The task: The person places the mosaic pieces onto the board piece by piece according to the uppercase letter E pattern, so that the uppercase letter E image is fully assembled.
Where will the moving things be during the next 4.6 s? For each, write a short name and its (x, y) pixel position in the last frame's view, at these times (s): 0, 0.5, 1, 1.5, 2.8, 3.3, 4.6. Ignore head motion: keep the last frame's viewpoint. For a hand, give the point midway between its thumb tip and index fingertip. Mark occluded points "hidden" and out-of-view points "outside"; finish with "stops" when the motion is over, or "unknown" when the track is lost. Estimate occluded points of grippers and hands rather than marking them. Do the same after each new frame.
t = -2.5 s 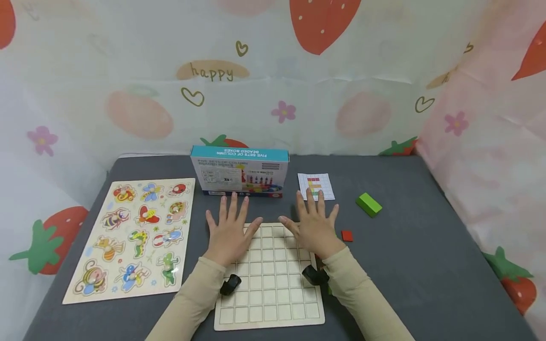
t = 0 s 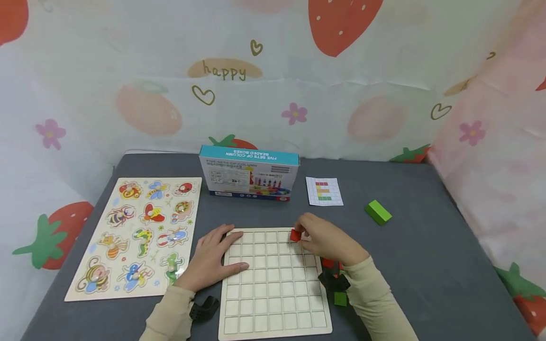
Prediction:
red square tile: (295, 236) (264, 244) (259, 248) stops
right hand: (293, 233) (264, 242) (258, 245) (258, 245) (329, 233) stops

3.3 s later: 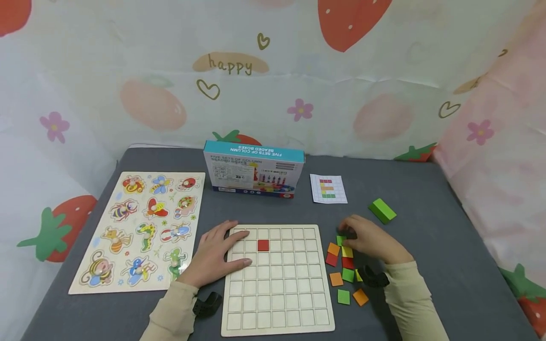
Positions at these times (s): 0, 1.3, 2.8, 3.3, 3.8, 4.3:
green square tile: (341, 241) (343, 235) (290, 242) (277, 246) stops
right hand: (334, 233) (333, 230) (289, 240) (275, 243) (272, 242) (281, 239)

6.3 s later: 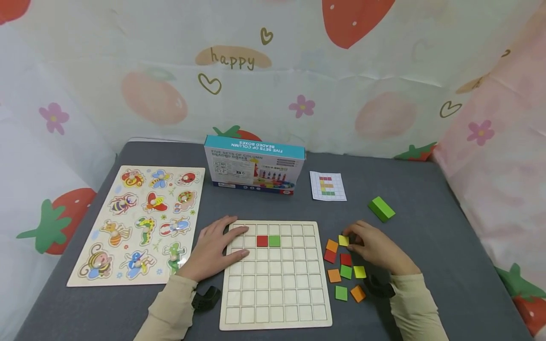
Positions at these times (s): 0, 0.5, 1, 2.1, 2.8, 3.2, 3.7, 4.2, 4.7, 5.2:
yellow square tile: (344, 241) (343, 238) (321, 236) (286, 241) stops
right hand: (337, 238) (336, 236) (317, 236) (285, 239) (284, 239) (289, 237) (332, 240) (327, 243) (323, 241) (321, 238)

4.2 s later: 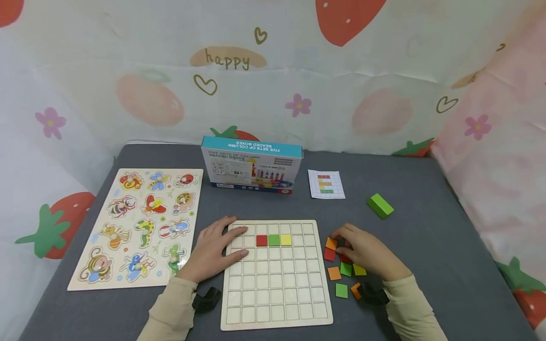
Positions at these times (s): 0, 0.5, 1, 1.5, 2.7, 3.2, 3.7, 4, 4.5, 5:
orange square tile: (331, 243) (330, 240) (326, 235) (305, 235) (265, 253) stops
right hand: (326, 241) (322, 239) (320, 236) (301, 236) (264, 250) (261, 251) (260, 251) (260, 251) (287, 248) (323, 249)

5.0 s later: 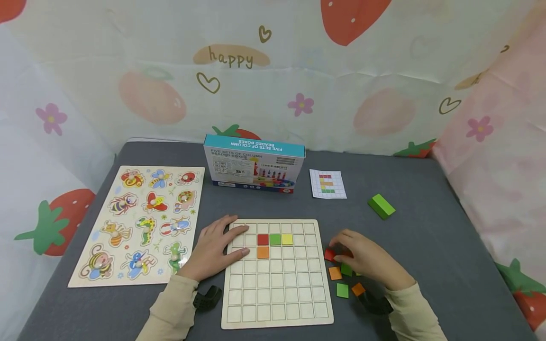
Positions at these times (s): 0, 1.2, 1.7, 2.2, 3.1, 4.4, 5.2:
red square tile: (329, 255) (329, 249) (329, 246) (311, 237) (266, 264) stops
right hand: (324, 249) (325, 248) (324, 245) (308, 237) (266, 260) (262, 263) (296, 249)

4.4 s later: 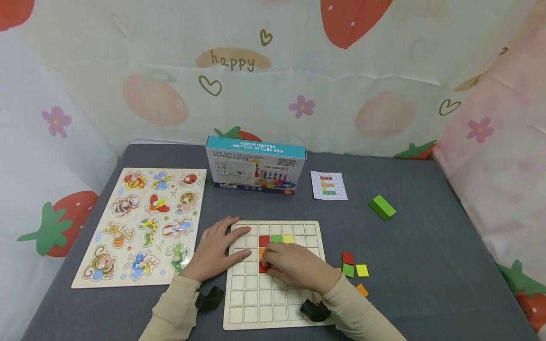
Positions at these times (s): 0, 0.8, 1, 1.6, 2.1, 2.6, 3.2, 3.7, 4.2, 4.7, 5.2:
red square tile: (348, 258) hidden hidden (347, 257) (345, 253) (338, 248) (298, 255) (281, 268) stops
right hand: (263, 264) (297, 250) (318, 247) (340, 252) (340, 249) (330, 247) (296, 253) (279, 263) (276, 262) (275, 263) (300, 256)

